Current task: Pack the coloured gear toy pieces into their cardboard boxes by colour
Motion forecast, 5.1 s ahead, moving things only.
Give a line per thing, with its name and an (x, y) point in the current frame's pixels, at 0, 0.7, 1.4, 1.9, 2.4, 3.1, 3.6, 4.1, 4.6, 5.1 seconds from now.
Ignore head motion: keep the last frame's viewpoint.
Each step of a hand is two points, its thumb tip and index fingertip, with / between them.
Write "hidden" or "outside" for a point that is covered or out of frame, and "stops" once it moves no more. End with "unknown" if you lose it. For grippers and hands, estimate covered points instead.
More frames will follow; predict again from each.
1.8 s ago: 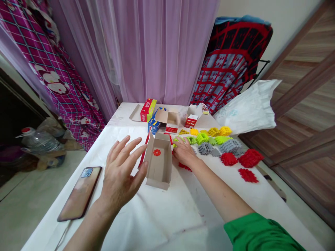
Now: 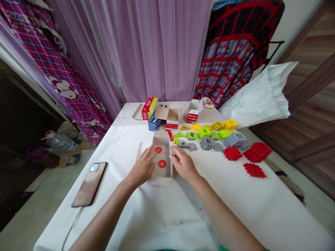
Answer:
flat red square gear piece: (254, 170) (254, 170) (254, 170) (254, 170) (253, 168) (208, 152) (161, 150) (161, 150) stops
left hand: (153, 161)/(158, 152) (159, 180)/(159, 160) (161, 180)/(162, 170) (160, 178)/(162, 164) (160, 177)/(162, 164) (162, 178)/(156, 154) (162, 180)/(155, 155) (162, 180)/(156, 155) (162, 178)/(156, 154) (163, 177)/(156, 154)
right hand: (171, 155)/(169, 147) (185, 165)/(183, 155) (204, 167)/(202, 158) (228, 153)/(237, 146) (247, 170)/(263, 164) (207, 158)/(211, 146) (164, 154)/(162, 147) (165, 148)/(163, 148) (206, 142)/(204, 142) (212, 162)/(213, 154)

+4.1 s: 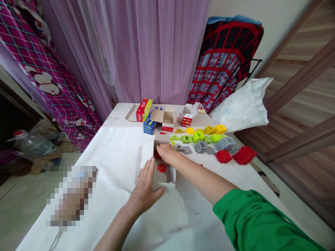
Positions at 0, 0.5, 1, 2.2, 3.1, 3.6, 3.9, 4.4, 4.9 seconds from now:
chunky red gear block: (224, 156) (224, 156) (224, 156) (223, 154) (223, 152) (163, 158) (159, 160) (160, 161) (162, 161)
right hand: (161, 152)/(158, 152) (201, 146)/(199, 145) (206, 165)/(207, 157) (220, 155)/(230, 149) (219, 155)/(225, 148) (165, 166)/(161, 152) (161, 171)/(157, 161) (164, 168)/(160, 160) (168, 161)/(165, 160)

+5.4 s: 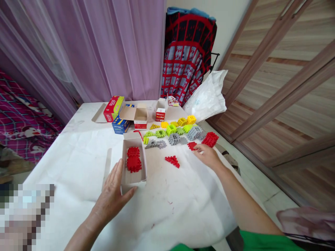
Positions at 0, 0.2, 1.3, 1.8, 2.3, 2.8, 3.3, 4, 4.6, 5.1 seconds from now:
red triangular gear piece: (173, 161) (172, 160) (131, 172) (130, 178) (132, 179) (135, 178) (135, 178) hidden hidden hidden
flat red gear plate: (192, 146) (192, 146) (192, 146) (192, 146) (192, 146) (192, 146) (192, 147) (132, 170) (135, 175) (135, 175)
right hand: (195, 151)/(194, 149) (177, 164)/(176, 155) (135, 174)/(134, 171) (134, 180)/(133, 174) (141, 176)/(140, 179) (189, 143)/(191, 141) (191, 148)/(195, 143) (135, 179)/(132, 168) (162, 147)/(161, 148) (206, 138)/(214, 129)

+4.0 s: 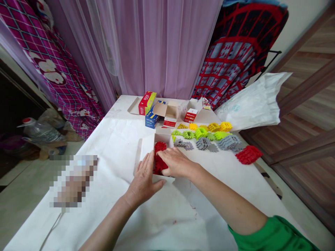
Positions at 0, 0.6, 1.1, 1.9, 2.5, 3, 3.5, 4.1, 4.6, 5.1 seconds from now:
small red gear block: (251, 153) (251, 153) (251, 150) (252, 148) (248, 142) (163, 144) (158, 144) (159, 144) stops
right hand: (162, 171)/(160, 161) (194, 148)/(191, 148) (244, 150)/(256, 142) (244, 148)/(252, 145) (241, 143)/(244, 136) (162, 150)/(160, 139) (160, 150)/(157, 142) (165, 147)/(164, 148) (212, 139)/(209, 138) (242, 155)/(246, 148)

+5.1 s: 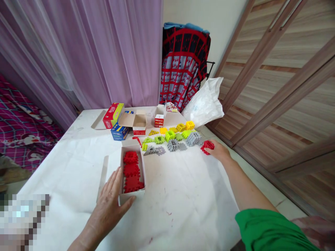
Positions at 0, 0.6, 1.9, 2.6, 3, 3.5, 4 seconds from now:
large red gear block: (208, 146) (198, 139) (130, 170) (130, 166) stops
right hand: (205, 148)/(207, 142) (195, 143)/(196, 134) (132, 176)/(124, 166) (139, 166)/(138, 168) (176, 148)/(172, 145) (202, 149)/(209, 144) (198, 152)/(200, 144)

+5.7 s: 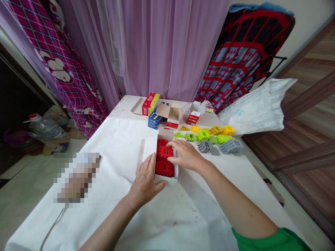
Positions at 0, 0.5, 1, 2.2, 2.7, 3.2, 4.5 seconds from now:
left hand: (161, 181)/(155, 154) (161, 180)/(155, 153) (161, 180)/(155, 154) (160, 180)/(155, 153) (160, 180)/(155, 153) (160, 155)/(164, 149) (146, 141)/(142, 129)
right hand: (169, 158)/(166, 148) (164, 147)/(164, 141) (166, 146)/(164, 145) (168, 149)/(165, 150) (167, 149)/(164, 150) (163, 158)/(166, 153) (173, 155)/(171, 162)

